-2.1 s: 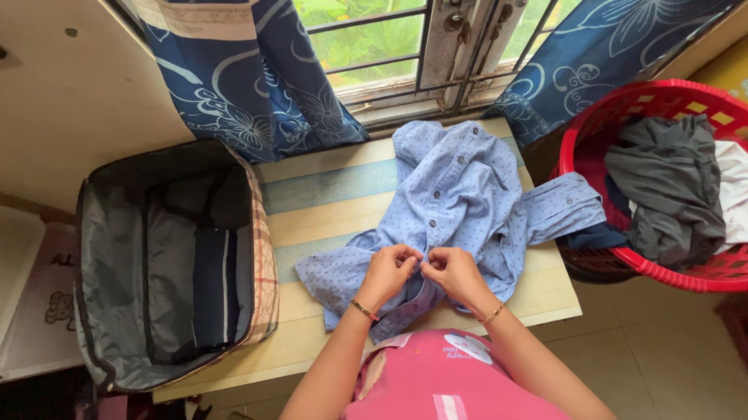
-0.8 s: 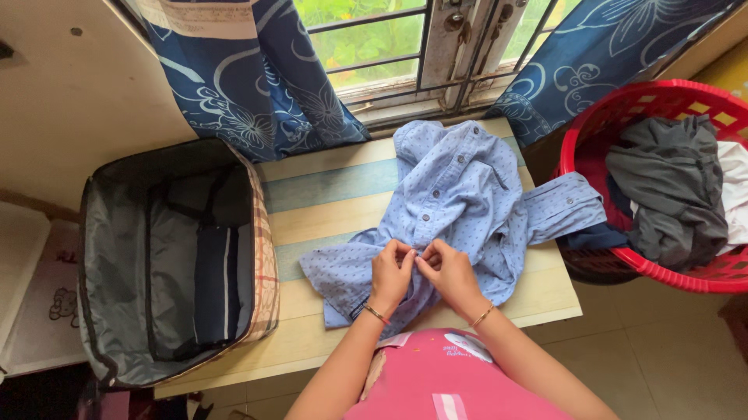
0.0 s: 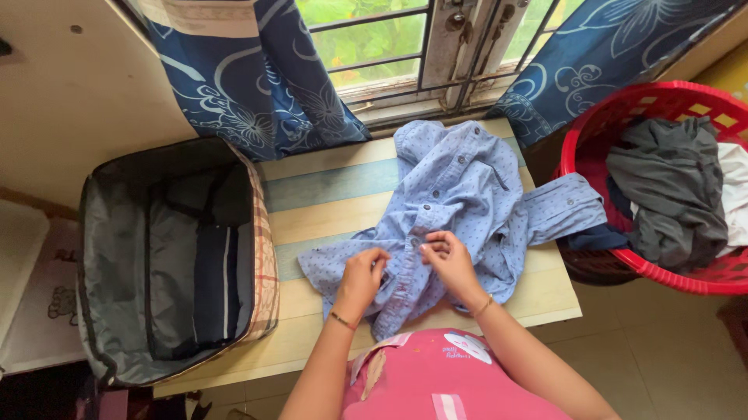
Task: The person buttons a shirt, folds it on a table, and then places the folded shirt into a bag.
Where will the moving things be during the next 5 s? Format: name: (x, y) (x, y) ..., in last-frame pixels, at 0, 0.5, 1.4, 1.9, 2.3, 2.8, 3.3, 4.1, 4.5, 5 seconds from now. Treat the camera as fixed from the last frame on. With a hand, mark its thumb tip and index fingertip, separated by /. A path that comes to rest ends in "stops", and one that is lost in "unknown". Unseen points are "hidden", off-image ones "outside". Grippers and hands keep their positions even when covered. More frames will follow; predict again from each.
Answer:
light blue dotted button-up shirt: (448, 215) (443, 215) (447, 222) (446, 220) (446, 218) (443, 217) (442, 219) (436, 217) (438, 217) (435, 236)
left hand: (384, 259)/(387, 257) (382, 279)/(380, 274) (400, 280)/(396, 279) (397, 280)/(393, 282) (399, 282)/(399, 280) (398, 278)/(395, 276) (396, 272)/(395, 270) (393, 264)/(388, 268) (383, 254)/(380, 253) (369, 328)/(371, 317)
right hand: (422, 246)/(425, 239) (391, 290)/(407, 279) (408, 285)/(413, 298) (410, 288)/(405, 290) (402, 287)/(409, 288) (404, 284)/(405, 287) (405, 276)/(404, 279) (402, 272)/(409, 266) (409, 262)/(404, 261) (484, 196)/(490, 180)

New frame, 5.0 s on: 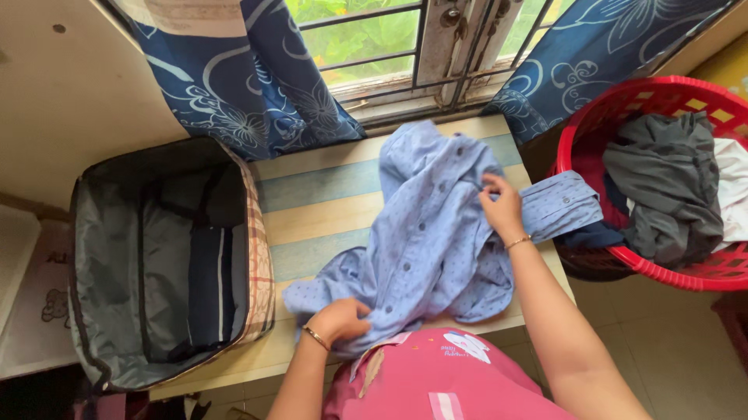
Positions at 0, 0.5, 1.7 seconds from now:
light blue dotted button-up shirt: (430, 233) (437, 243) (426, 258)
left hand: (365, 327)/(367, 316) (398, 174)/(391, 169) (352, 231)/(341, 224)
right hand: (479, 192)/(485, 176) (494, 190)/(497, 185) (504, 233)/(514, 209)

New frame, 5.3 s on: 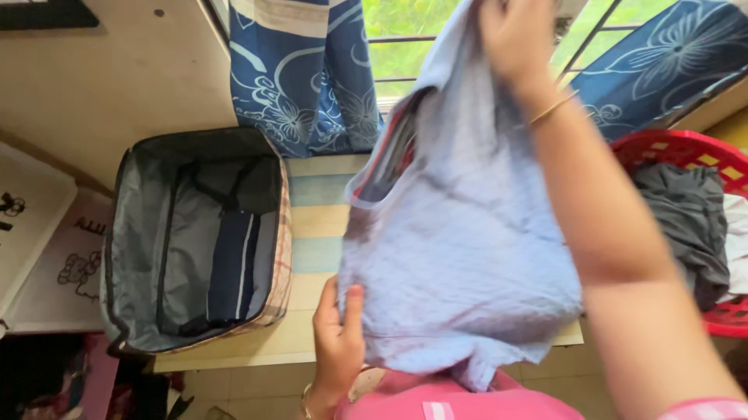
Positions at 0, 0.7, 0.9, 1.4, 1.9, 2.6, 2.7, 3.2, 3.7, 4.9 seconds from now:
light blue dotted button-up shirt: (462, 239) (419, 260) (422, 259) (440, 255) (442, 255) (444, 230) (444, 226) (439, 228) (434, 233) (439, 241)
left hand: (357, 289)/(362, 274) (316, 355)/(299, 350) (324, 321)/(304, 316) (334, 205)/(325, 193) (325, 190)/(315, 185) (320, 150)/(314, 146) (322, 150)/(314, 137) (337, 213)/(334, 196) (321, 294)/(298, 305) (310, 304)/(317, 285)
right hand: (488, 17)/(491, 5) (350, 193)/(339, 166) (466, 187)/(450, 176) (567, 158)/(563, 155) (527, 199)/(530, 188) (567, 121)/(565, 119) (558, 129)/(555, 116) (542, 207)/(550, 190) (564, 275)/(572, 285) (585, 300)/(573, 294)

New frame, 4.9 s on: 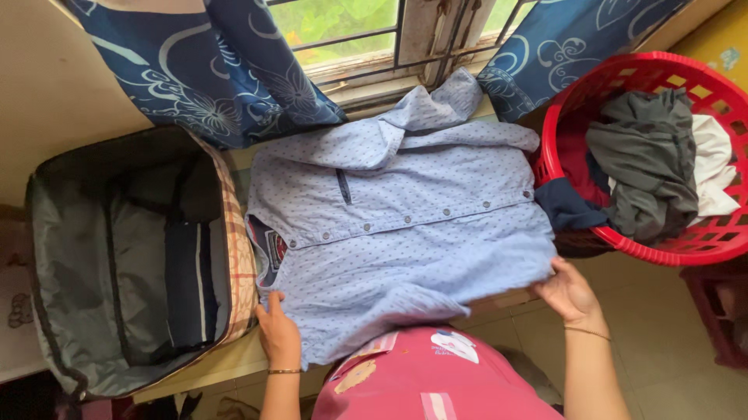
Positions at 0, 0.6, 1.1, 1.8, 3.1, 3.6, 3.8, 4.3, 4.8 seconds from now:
light blue dotted button-up shirt: (403, 224) (405, 222) (408, 226) (402, 227) (407, 222) (410, 238) stops
left hand: (277, 316)/(280, 294) (290, 299)/(284, 273) (284, 292)/(278, 277) (292, 201)/(283, 179) (252, 175)/(251, 183) (275, 221)/(267, 224) (262, 223)/(261, 227) (264, 202)/(263, 194) (260, 193)/(256, 194)
right hand: (556, 260)/(545, 255) (547, 238)/(537, 233) (600, 267)/(599, 269) (505, 170)/(510, 153) (547, 118)/(548, 119) (538, 172)/(548, 164) (543, 175)/(542, 164) (521, 144)/(517, 140) (542, 128)/(548, 127)

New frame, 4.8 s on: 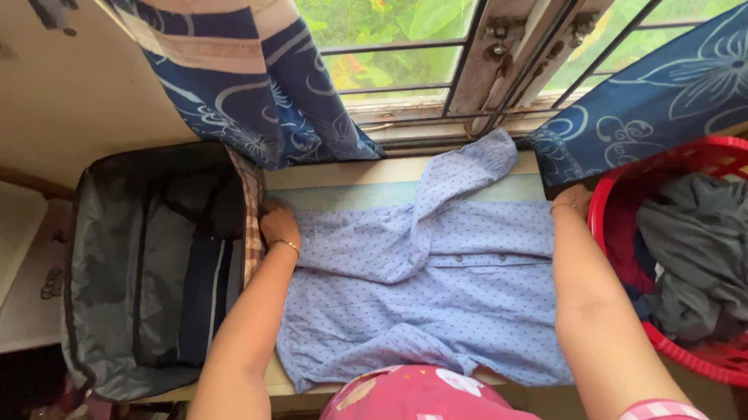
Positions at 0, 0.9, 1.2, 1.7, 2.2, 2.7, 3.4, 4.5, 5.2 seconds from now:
left hand: (280, 210)/(275, 211) (283, 208)/(281, 204) (280, 207)/(278, 203) (272, 211)/(268, 203) (304, 237)/(307, 214) (296, 232)/(298, 206) (276, 216)/(265, 209) (312, 206)/(306, 200) (305, 198)/(307, 184)
right hand: (572, 188)/(578, 186) (489, 160)/(495, 153) (650, 229)/(666, 232) (569, 356)/(574, 343) (447, 258)/(436, 242) (459, 262)/(456, 261) (539, 243)/(556, 219) (548, 208)/(553, 214) (541, 182)/(547, 178)

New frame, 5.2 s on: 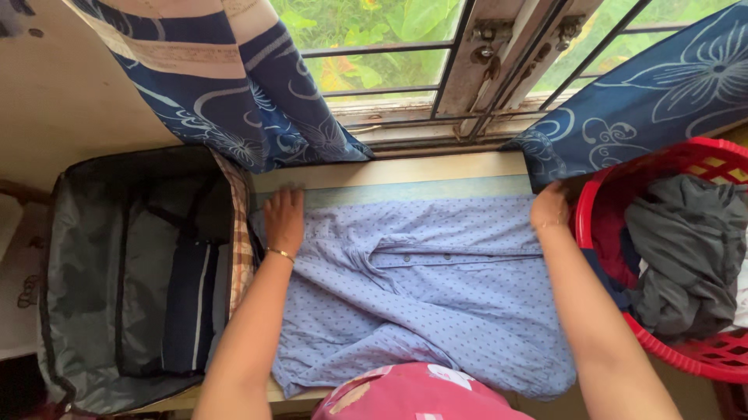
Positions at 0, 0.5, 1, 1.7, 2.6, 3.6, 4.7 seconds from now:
light blue dotted button-up shirt: (415, 286) (414, 292) (411, 295) (417, 294) (418, 289) (413, 289) (405, 269)
left hand: (297, 204)/(299, 191) (285, 256)/(286, 238) (281, 253)/(282, 242) (279, 226)/(276, 228) (279, 221)/(276, 215) (333, 236)/(308, 224) (327, 362)/(337, 345)
right hand: (537, 185)/(544, 180) (512, 378)/(518, 354) (655, 406)/(652, 379) (599, 219)/(604, 209) (544, 208)/(552, 194) (490, 239)/(520, 221) (461, 347)/(464, 320)

